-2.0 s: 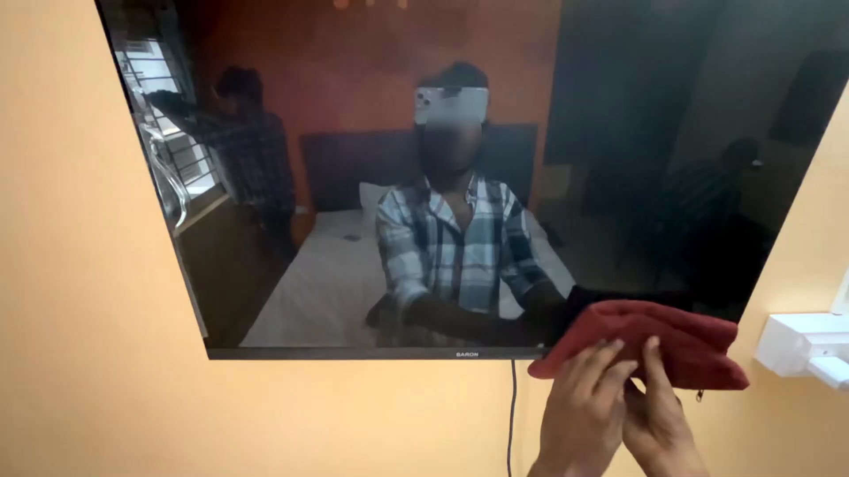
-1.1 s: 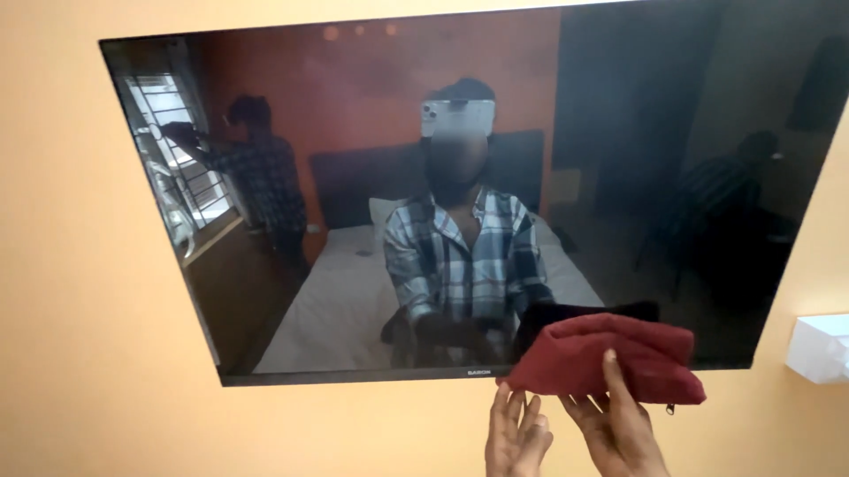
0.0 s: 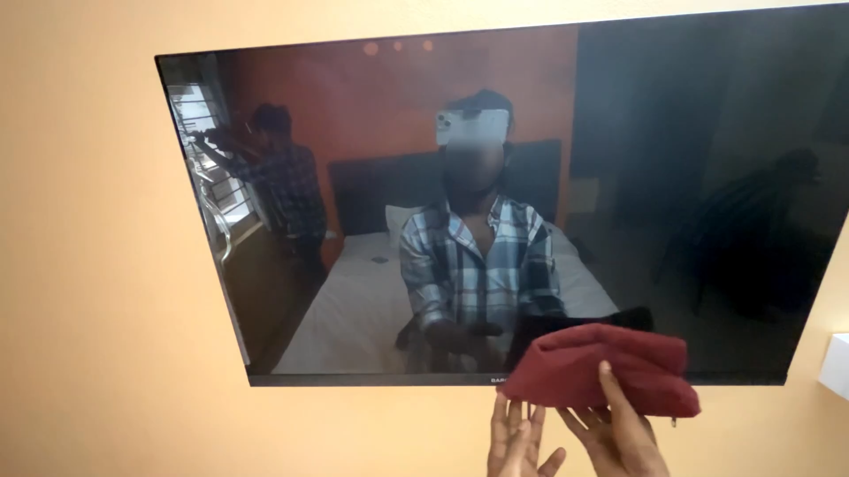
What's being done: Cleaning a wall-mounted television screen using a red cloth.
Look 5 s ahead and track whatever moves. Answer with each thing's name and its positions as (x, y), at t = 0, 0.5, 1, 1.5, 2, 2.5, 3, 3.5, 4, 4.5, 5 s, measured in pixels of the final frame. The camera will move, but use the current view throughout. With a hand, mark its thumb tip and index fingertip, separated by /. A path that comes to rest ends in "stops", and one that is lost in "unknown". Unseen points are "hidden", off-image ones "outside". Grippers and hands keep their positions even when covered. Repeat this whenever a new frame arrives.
red cloth: (602, 371) (663, 370) (661, 371) (593, 357) (582, 366) (579, 398) (632, 391) (610, 331) (758, 316) (734, 319) (605, 324)
left hand: (523, 424)/(502, 390) (583, 417)/(550, 392) (566, 414)/(545, 387) (446, 360)/(430, 368) (407, 348)/(414, 343) (407, 349)/(429, 347) (409, 347)/(426, 345) (410, 347)/(429, 350) (409, 346)/(437, 349) (411, 345)/(431, 340) (411, 343)/(436, 347)
right hand: (601, 369)/(610, 368) (660, 363)/(655, 362) (652, 365)/(664, 359) (592, 354)/(606, 353) (579, 366)/(594, 361) (580, 399)/(593, 393) (590, 414)/(657, 381) (579, 371)/(630, 327) (702, 344)/(767, 300) (672, 343)/(759, 303) (557, 368)/(601, 306)

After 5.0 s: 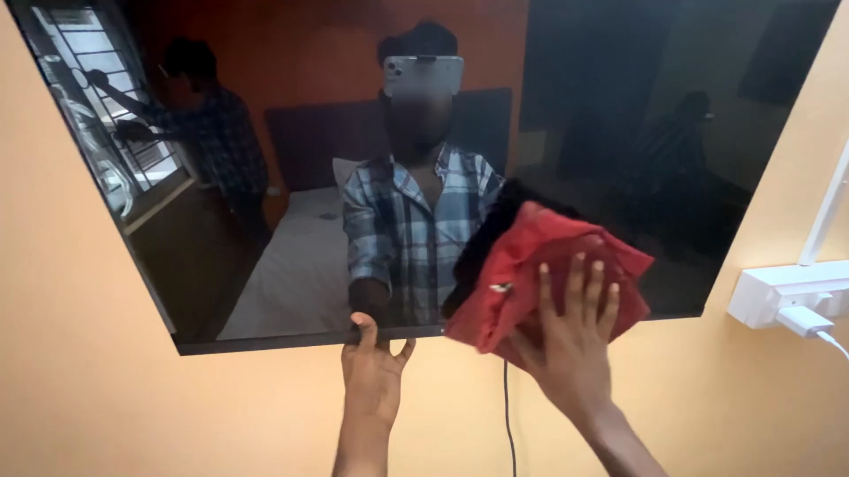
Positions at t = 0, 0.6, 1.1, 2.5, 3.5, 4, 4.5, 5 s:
red cloth: (549, 282) (486, 298) (470, 303) (681, 290) (702, 334) (665, 346) (589, 361) (517, 369)
right hand: (503, 329)/(545, 265) (444, 347)/(462, 291) (440, 337)/(442, 297) (637, 317)/(684, 278) (678, 334)/(678, 304) (665, 344)/(653, 329) (606, 361)/(576, 342) (538, 374)/(514, 365)

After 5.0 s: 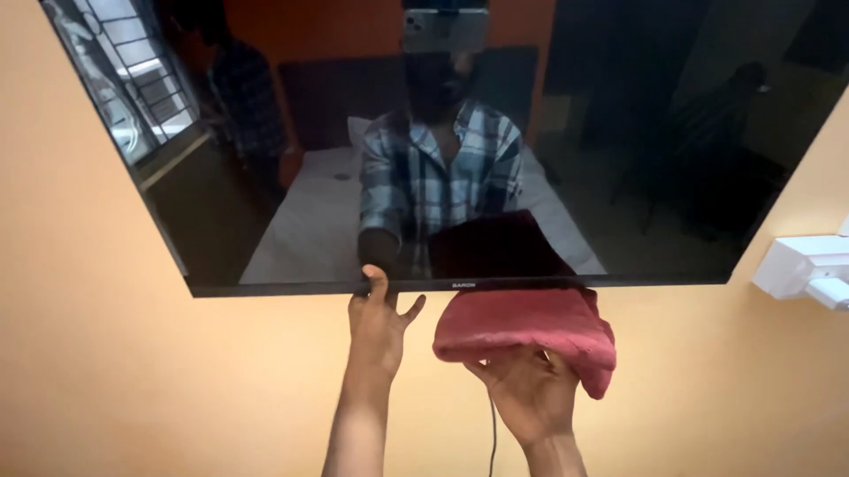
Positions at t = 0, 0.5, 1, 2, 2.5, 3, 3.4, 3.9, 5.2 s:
red cloth: (528, 330) (496, 335) (582, 331) (761, 304) (748, 251) (734, 250) (705, 279) (666, 287) (680, 338)
right hand: (549, 335)/(525, 326) (522, 341)/(476, 311) (616, 333)/(576, 293) (819, 291)/(773, 266) (786, 215)/(759, 207) (719, 233)/(787, 205) (682, 262)/(734, 237) (719, 278)/(677, 265) (716, 316)/(698, 290)

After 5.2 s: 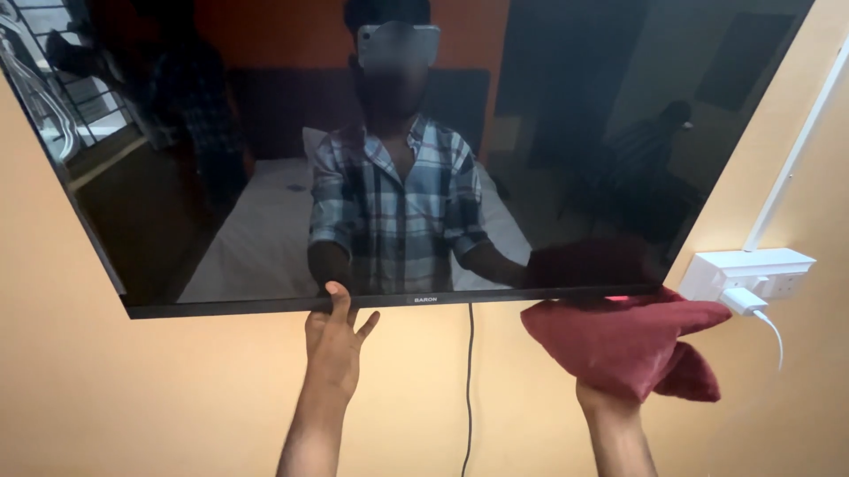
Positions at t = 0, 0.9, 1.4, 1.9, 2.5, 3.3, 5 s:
red cloth: (626, 341) (631, 330) (623, 335) (600, 325) (586, 324) (545, 331) (485, 385)
left hand: (333, 282)/(354, 294) (333, 281)/(353, 292) (330, 283)/(349, 283) (326, 281)/(345, 286) (325, 281)/(342, 280) (327, 281)/(344, 282) (504, 423)/(485, 387)
right hand: (656, 320)/(640, 296) (661, 319)/(649, 302) (655, 323)/(646, 313) (603, 316)/(622, 308) (586, 308)/(594, 300) (551, 317)/(554, 305) unknown

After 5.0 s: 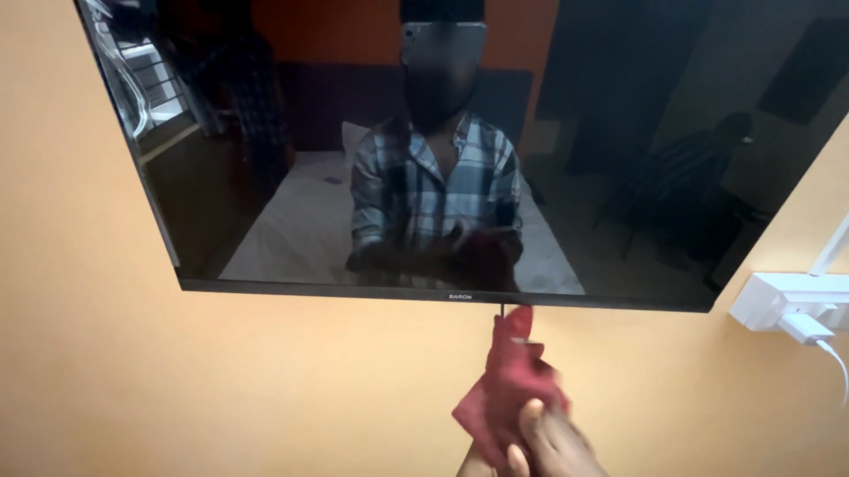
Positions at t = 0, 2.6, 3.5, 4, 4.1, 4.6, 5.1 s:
red cloth: (512, 391) (406, 349) (486, 348) (352, 344) (317, 343) (234, 288) (226, 229)
left hand: (530, 431)/(511, 393) (350, 338)/(373, 316) (462, 318)/(473, 310) (312, 316)/(327, 307) (283, 317)/(297, 302) (290, 284)/(262, 281) (293, 234)/(221, 189)

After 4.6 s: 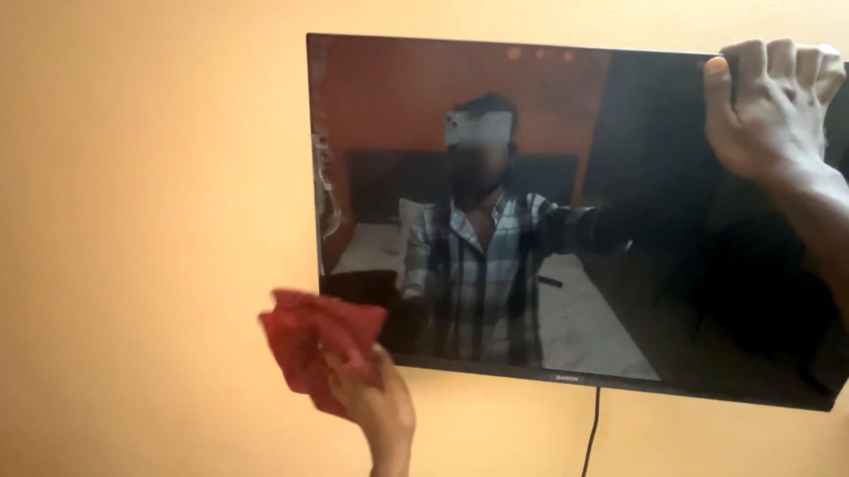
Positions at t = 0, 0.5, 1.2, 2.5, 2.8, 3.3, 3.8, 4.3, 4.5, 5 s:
red cloth: (322, 347) (328, 295) (353, 236) (377, 60) (519, 88) (612, 202) (600, 305) (584, 308) (582, 303) (592, 305)
left hand: (372, 346)/(345, 341) (382, 300)/(330, 260) (420, 287)/(386, 228) (472, 102)/(427, 17) (572, 176)/(573, 64) (647, 301)/(668, 222) (635, 407)/(644, 325) (610, 409)/(621, 332) (580, 407)/(590, 330) (376, 276)/(300, 244)
right hand: (718, 66)/(736, 50) (738, 68)/(761, 44) (734, 62)/(750, 54) (736, 57)/(760, 32) (745, 63)/(757, 44) (740, 65)/(740, 26) unknown

